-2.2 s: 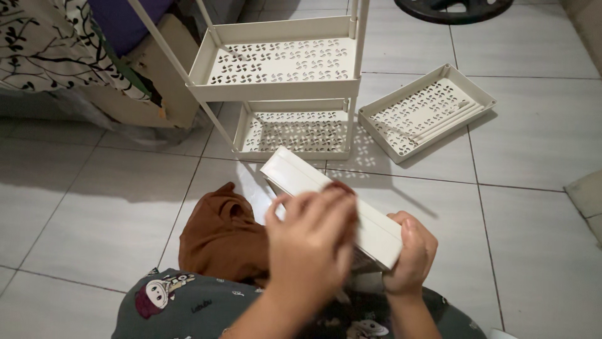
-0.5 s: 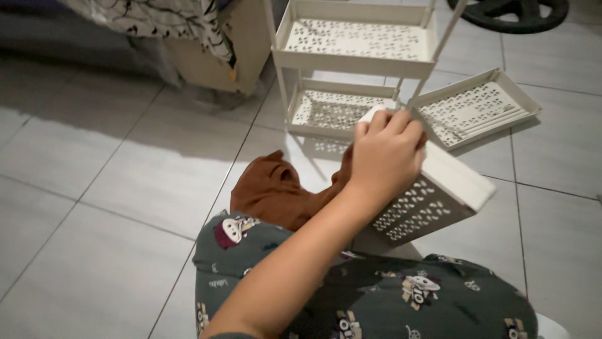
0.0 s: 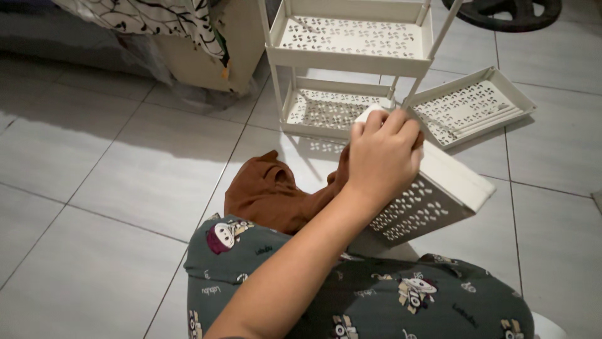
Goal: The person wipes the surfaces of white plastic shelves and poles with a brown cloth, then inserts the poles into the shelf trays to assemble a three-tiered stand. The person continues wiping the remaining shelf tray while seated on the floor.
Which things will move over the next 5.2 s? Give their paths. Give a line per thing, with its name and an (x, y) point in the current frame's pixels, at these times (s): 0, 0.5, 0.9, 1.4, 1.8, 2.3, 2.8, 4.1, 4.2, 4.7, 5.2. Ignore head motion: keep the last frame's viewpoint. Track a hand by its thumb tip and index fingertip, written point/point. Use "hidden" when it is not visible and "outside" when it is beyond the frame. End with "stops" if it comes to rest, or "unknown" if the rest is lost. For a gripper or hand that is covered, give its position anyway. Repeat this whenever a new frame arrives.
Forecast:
white perforated shelf tray: (420, 193) (418, 184) (423, 189) (410, 191) (392, 182) (398, 183) (396, 180) (390, 180) (389, 181) stops
brown cloth: (282, 196) (285, 187) (285, 192) (285, 185) (268, 186) (267, 189) (278, 189) (275, 188) (274, 189) stops
left hand: (419, 144)/(415, 139) (417, 140)/(415, 133) (440, 150)/(420, 129) (419, 160)/(422, 130) (382, 132)/(382, 111) (387, 130)/(390, 112) (382, 124)/(377, 103) (375, 124)/(370, 116) (376, 123)/(370, 118) (371, 121)/(368, 117) (368, 122)/(367, 129)

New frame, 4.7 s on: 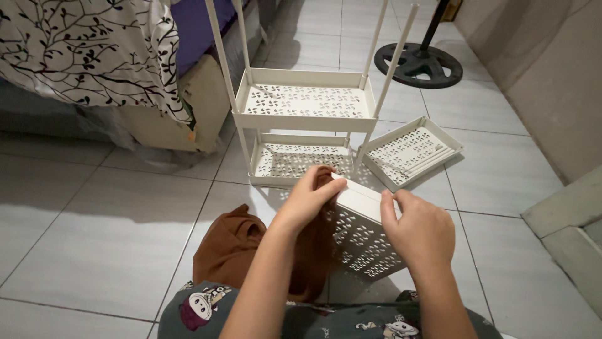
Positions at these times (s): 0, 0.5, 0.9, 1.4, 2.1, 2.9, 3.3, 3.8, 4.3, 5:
white perforated shelf tray: (362, 228) (360, 230) (361, 228) (355, 232) (337, 226) (340, 230) (342, 230) (336, 231) (327, 225) (335, 231)
brown cloth: (254, 250) (253, 254) (254, 250) (257, 254) (254, 253) (256, 251) (254, 250) (256, 249) (265, 246) (261, 246)
left hand: (339, 176)/(335, 172) (336, 177)/(335, 182) (330, 173)/(329, 185) (298, 207)/(310, 206) (267, 210)/(259, 203) (321, 229)/(314, 207) (322, 232)/(322, 210) (286, 214)/(282, 203) (374, 240)/(369, 220) (309, 221)/(304, 187)
right hand: (385, 194)/(393, 204) (384, 197)/(393, 207) (384, 197)/(392, 207) (389, 201)/(396, 213) (422, 219)/(406, 235) (429, 223)/(408, 234) (441, 224)/(416, 237) (422, 218)/(407, 231) (405, 220)/(393, 236) (405, 222)/(395, 238)

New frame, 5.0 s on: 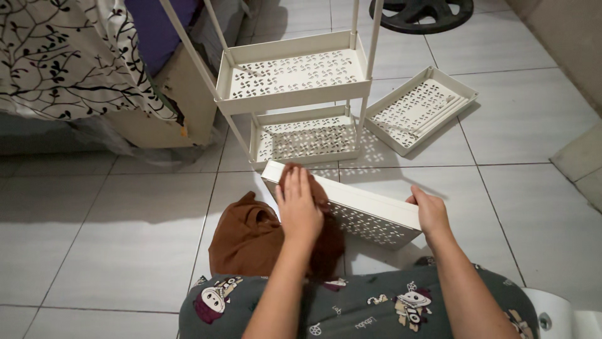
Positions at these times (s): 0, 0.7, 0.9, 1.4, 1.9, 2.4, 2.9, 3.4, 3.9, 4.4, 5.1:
white perforated shelf tray: (343, 207) (338, 203) (344, 206) (343, 205) (343, 205) (341, 205) (341, 202) (343, 202) (341, 203) (350, 213) (349, 223)
left hand: (313, 203)/(302, 170) (376, 228)/(358, 193) (341, 199)/(313, 174) (324, 189)/(303, 171) (318, 186)/(298, 165) (285, 175)/(272, 161) (298, 169)/(282, 153) (284, 163)/(266, 151) (275, 163)/(267, 161) (275, 177)/(269, 169) (266, 176)/(271, 185)
right hand: (414, 188)/(406, 206) (410, 190)/(404, 207) (407, 190)/(402, 206) (408, 191)/(402, 206) (406, 192)/(401, 207) (405, 192)/(401, 207) (403, 193)/(397, 207) (400, 194)/(395, 207) (403, 193)/(397, 207) (415, 190)/(420, 205) (424, 183)/(414, 176)

